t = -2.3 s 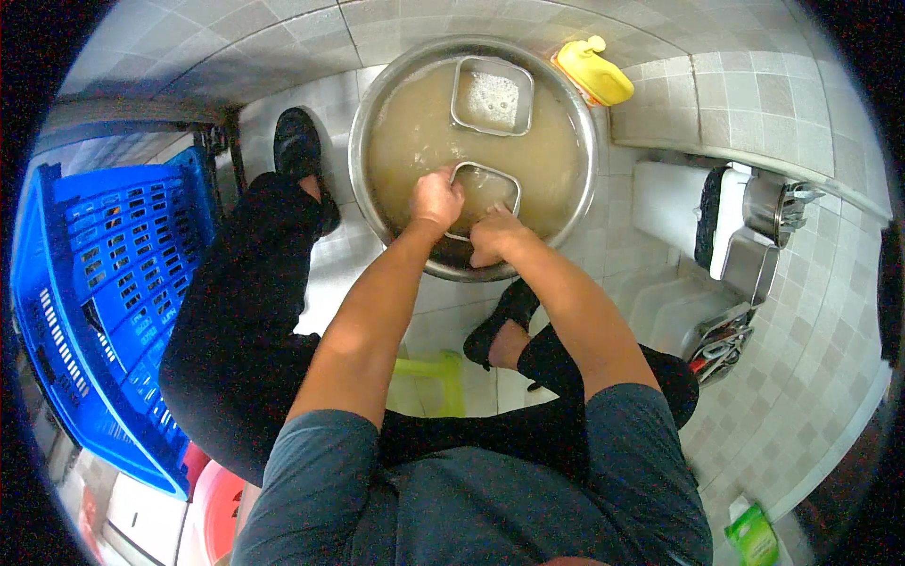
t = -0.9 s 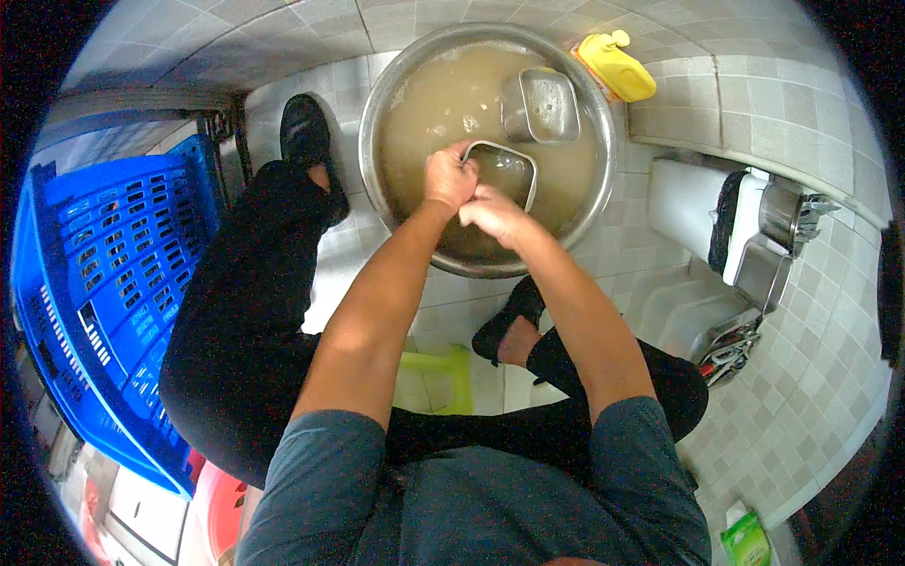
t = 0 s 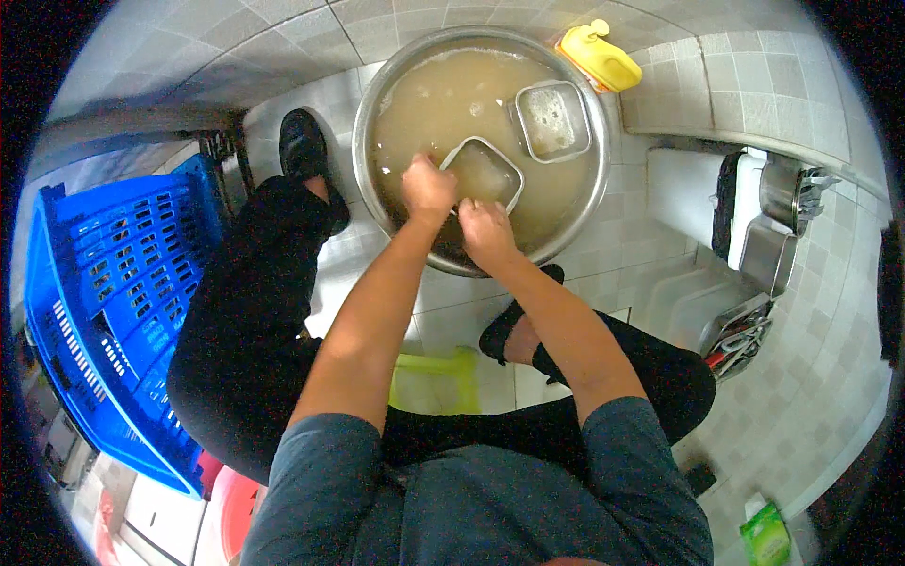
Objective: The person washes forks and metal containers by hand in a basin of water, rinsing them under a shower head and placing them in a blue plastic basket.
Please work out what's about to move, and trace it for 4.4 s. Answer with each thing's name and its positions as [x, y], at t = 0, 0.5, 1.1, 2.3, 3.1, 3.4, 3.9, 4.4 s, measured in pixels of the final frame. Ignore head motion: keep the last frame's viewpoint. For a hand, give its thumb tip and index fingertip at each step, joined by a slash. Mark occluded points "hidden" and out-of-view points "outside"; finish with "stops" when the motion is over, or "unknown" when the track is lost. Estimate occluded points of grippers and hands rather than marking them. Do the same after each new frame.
square metal container: [482, 177] [477, 182] [476, 191] [471, 185] [477, 174] [475, 182] [473, 168] [466, 164]
left hand: [444, 169]/[434, 157] [442, 159]/[445, 148] [443, 166]/[454, 156] [441, 165]/[439, 160] [444, 160]/[445, 156] [445, 163]/[446, 159] [441, 153]/[435, 144] [427, 163]/[423, 159]
right hand: [472, 221]/[469, 212] [471, 232]/[483, 212] [445, 229]/[451, 231] [473, 236]/[490, 202] [474, 227]/[472, 221] [503, 216]/[501, 189] [451, 219]/[450, 199] [455, 225]/[454, 193]

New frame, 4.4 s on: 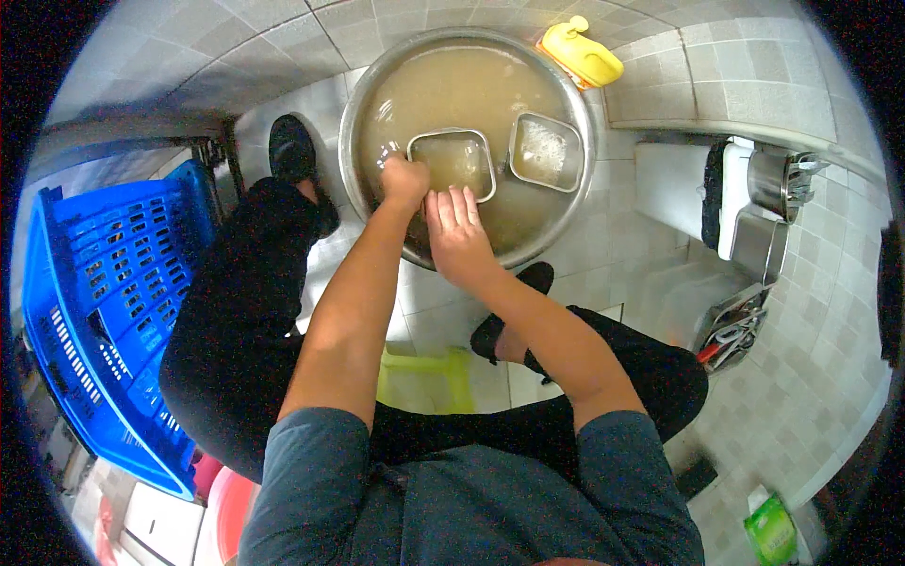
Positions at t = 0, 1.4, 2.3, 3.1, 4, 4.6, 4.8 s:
square metal container: [451, 166] [468, 159] [437, 183] [434, 175] [436, 190] [423, 179] [418, 160]
round yellowish scrubbing sponge: hidden [475, 213] [449, 158] [458, 213] hidden hidden [473, 149]
left hand: [413, 166]/[408, 162] [451, 181]/[446, 180] [416, 140]/[431, 155] [399, 144]/[414, 149] [401, 150]/[414, 162] [385, 129]/[400, 139] [362, 125]/[382, 132]
right hand: [440, 224]/[438, 192] [489, 217]/[482, 216] [424, 208]/[435, 169] [485, 172]/[464, 178] [500, 157]/[458, 159] [477, 152]/[453, 154] [454, 163]/[450, 156]

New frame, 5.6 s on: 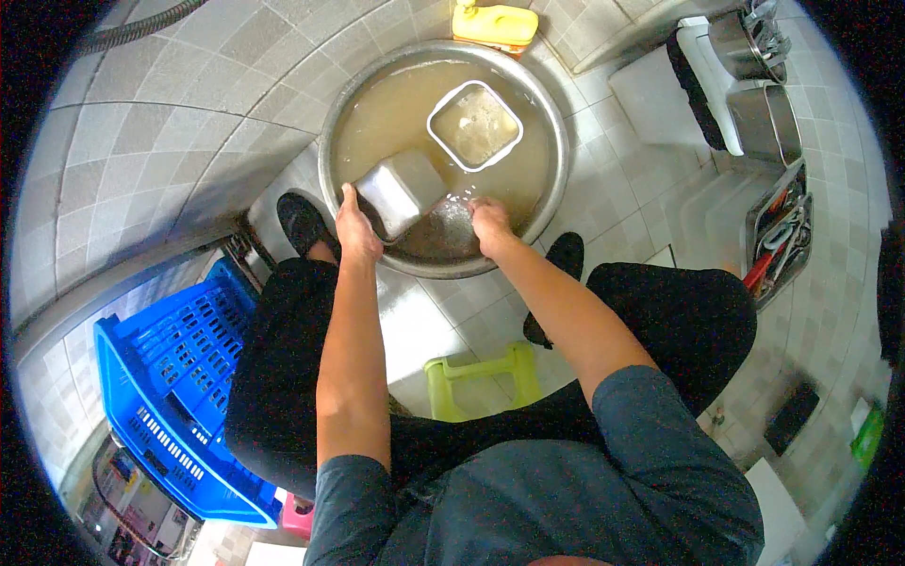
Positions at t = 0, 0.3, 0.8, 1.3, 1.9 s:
square metal container: [400, 194] [392, 191] [412, 177] [452, 190] [435, 217]
round yellowish scrubbing sponge: [455, 216] [446, 227] [435, 191] [447, 192] [465, 194]
left hand: [350, 177]/[368, 178] [343, 181]/[364, 176] [363, 178]/[402, 156] [385, 206]/[423, 179] [378, 207]/[412, 189]
right hand: [473, 199]/[471, 198] [444, 202]/[438, 201] [415, 251]/[423, 205] [524, 169]/[492, 162] [469, 218]/[457, 206]

